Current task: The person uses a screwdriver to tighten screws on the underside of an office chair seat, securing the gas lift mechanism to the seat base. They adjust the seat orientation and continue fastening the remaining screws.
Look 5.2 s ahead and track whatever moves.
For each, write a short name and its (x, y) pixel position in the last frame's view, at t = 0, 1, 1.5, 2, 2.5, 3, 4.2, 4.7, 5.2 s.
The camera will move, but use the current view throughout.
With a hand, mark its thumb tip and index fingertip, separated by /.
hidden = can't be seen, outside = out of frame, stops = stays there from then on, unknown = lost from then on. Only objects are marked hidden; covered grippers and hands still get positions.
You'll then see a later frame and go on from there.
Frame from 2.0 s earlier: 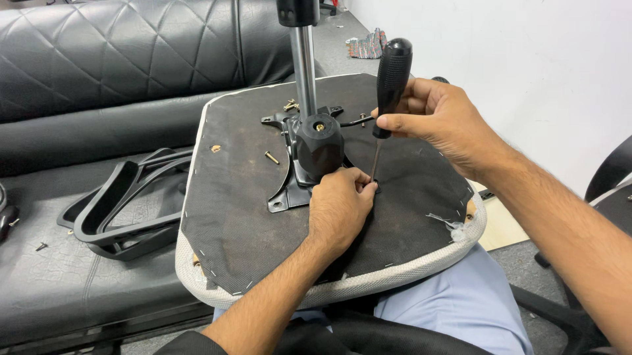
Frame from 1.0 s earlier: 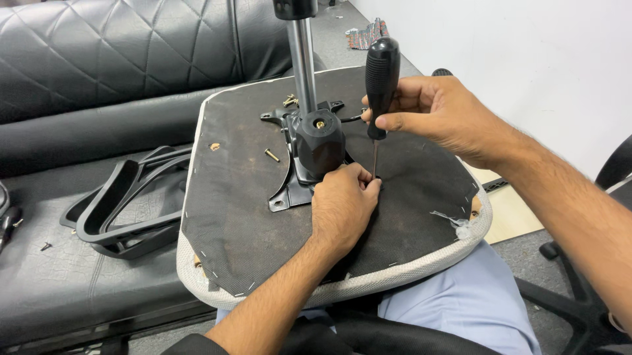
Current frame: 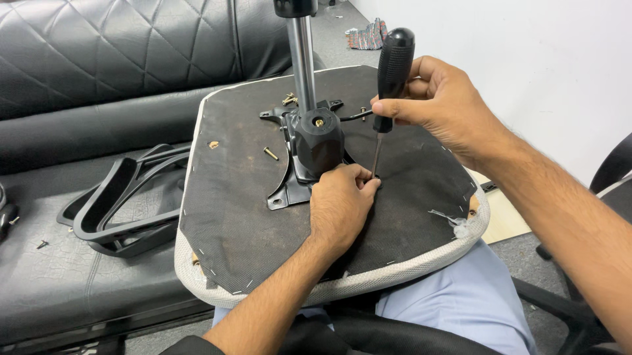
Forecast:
black-handled screwdriver: (391, 87) (405, 88) (375, 87) (386, 84) (399, 87) (390, 82) (383, 83) (413, 93) (382, 82)
left hand: (376, 183)/(369, 181) (378, 167)/(378, 155) (377, 168)/(371, 168) (376, 169)/(373, 165) (377, 172)/(376, 163) (376, 170)/(376, 161) (372, 175)/(374, 159) (382, 171)/(368, 175) (375, 177)/(373, 167)
right hand: (382, 107)/(385, 84) (375, 112)/(374, 98) (373, 116)/(375, 96) (374, 116)/(374, 100) (369, 116)/(378, 86) (378, 109)/(378, 93) (380, 110)/(370, 99) (374, 111)/(382, 96) (379, 112)/(371, 87)

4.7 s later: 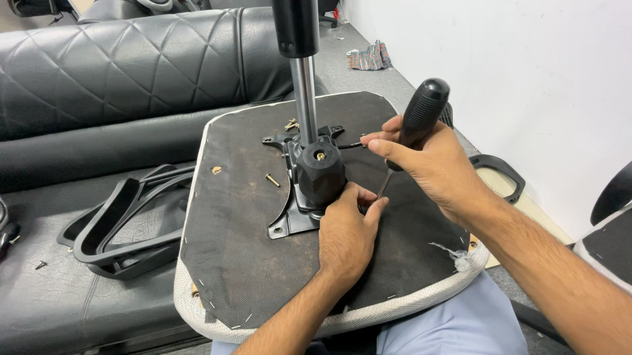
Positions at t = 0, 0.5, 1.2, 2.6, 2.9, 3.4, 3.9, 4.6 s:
black-handled screwdriver: (415, 128) (384, 117) (381, 120) (407, 115) (408, 114) (409, 114) (407, 114) (400, 116)
left hand: (384, 201)/(371, 203) (378, 205)/(375, 195) (379, 204)/(372, 207) (382, 209)/(375, 200) (355, 207)/(329, 195) (349, 187)/(313, 147) (355, 188)/(324, 149) (351, 185)/(291, 151)
right hand: (377, 145)/(384, 129) (381, 146)/(374, 120) (370, 145)/(374, 130) (387, 129)/(388, 117) (389, 127)/(389, 117) (388, 129)/(388, 119) (389, 130)/(386, 120) (382, 140)/(383, 121)

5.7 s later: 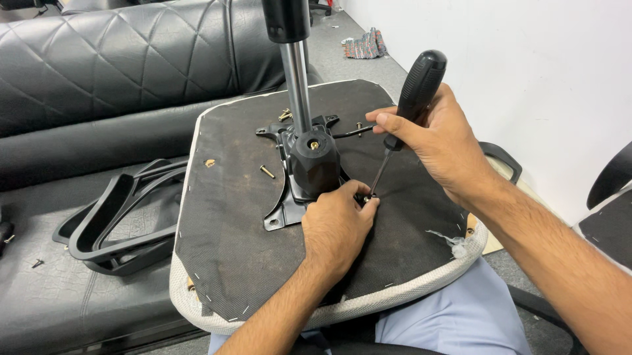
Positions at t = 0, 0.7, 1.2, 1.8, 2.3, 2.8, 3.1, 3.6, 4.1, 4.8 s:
black-handled screwdriver: (413, 103) (409, 103) (404, 98) (419, 99) (424, 93) (416, 99) (405, 100) (397, 100) (408, 99) (389, 97)
right hand: (386, 114)/(405, 94) (397, 121)/(390, 92) (390, 113)/(388, 87) (384, 124)/(396, 102) (399, 113)/(404, 88) (392, 126)/(401, 94) (388, 134)/(389, 98) (380, 120)/(388, 99) (375, 136)/(395, 109) (382, 123)/(379, 105)

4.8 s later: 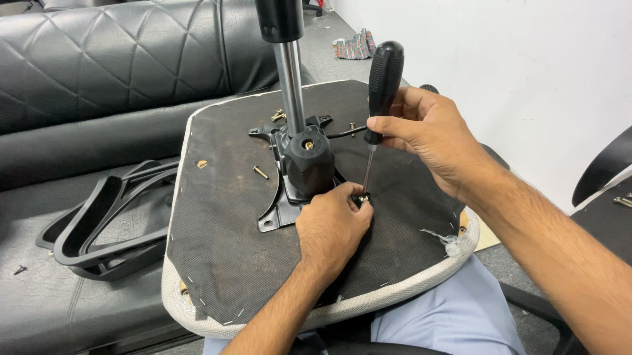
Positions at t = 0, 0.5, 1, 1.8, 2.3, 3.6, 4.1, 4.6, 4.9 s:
black-handled screwdriver: (381, 97) (391, 97) (385, 97) (388, 97) (412, 100) (389, 94) (390, 93) (379, 92) (392, 95)
right hand: (374, 122)/(371, 105) (376, 118)/(382, 101) (373, 119)/(382, 95) (373, 119)/(372, 95) (372, 120)/(384, 98) (373, 118)/(373, 97) (373, 111)/(377, 99) (373, 114)/(375, 96) (363, 115)/(378, 104)

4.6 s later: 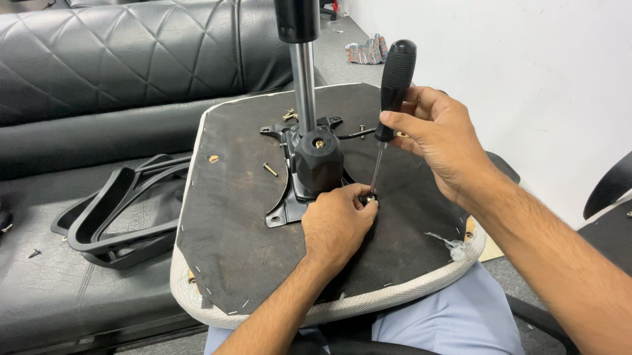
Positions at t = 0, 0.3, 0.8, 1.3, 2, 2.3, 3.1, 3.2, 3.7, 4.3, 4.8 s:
black-handled screwdriver: (393, 95) (406, 98) (404, 97) (402, 98) (403, 99) (397, 96) (419, 76) (432, 72) (410, 169) (397, 189) (397, 189)
brass screw: (371, 197) (368, 197) (369, 199) (366, 198) (366, 200) (370, 199) (367, 193) (369, 194) (301, 197) (275, 164) (273, 170)
left hand: (375, 201)/(369, 190) (377, 201)/(364, 204) (373, 204)/(368, 195) (377, 201)/(356, 204) (379, 203)/(357, 207) (373, 206)/(368, 195) (378, 195)/(367, 198) (384, 194)/(368, 201) (298, 189)/(298, 192) (277, 167)/(271, 161) (268, 172)/(269, 166)
right hand: (386, 116)/(388, 99) (376, 116)/(391, 106) (380, 118)/(384, 100) (376, 121)/(382, 103) (381, 117)/(389, 92) (383, 114)/(385, 96) (412, 89)/(414, 70) (425, 80)/(425, 69) (395, 149)/(399, 161) (381, 171)/(384, 182) (381, 172)/(384, 181)

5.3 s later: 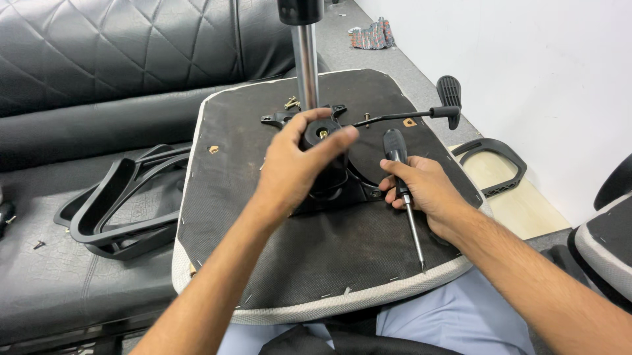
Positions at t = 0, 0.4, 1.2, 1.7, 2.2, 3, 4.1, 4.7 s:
black-handled screwdriver: (401, 178) (401, 180) (405, 182) (401, 185) (395, 187) (398, 177) (398, 157) (396, 162)
chair mechanism with gas lift cylinder: (316, 138) (317, 139) (292, 137) (290, 135) (292, 134) (291, 143) (301, 140) (305, 135)
left hand: (343, 142)/(326, 122) (352, 159)/(325, 122) (303, 167)/(292, 126) (307, 126)/(255, 72) (304, 7)/(284, 10) (308, 22)/(293, 18) (307, 162)/(273, 124) (302, 147)/(298, 124)
right hand: (385, 162)/(388, 173) (385, 165)/(389, 175) (389, 166)/(392, 174) (385, 172)/(389, 182) (378, 177)/(383, 185) (382, 165)/(376, 168) (379, 149)/(393, 137) (376, 156)/(385, 149)

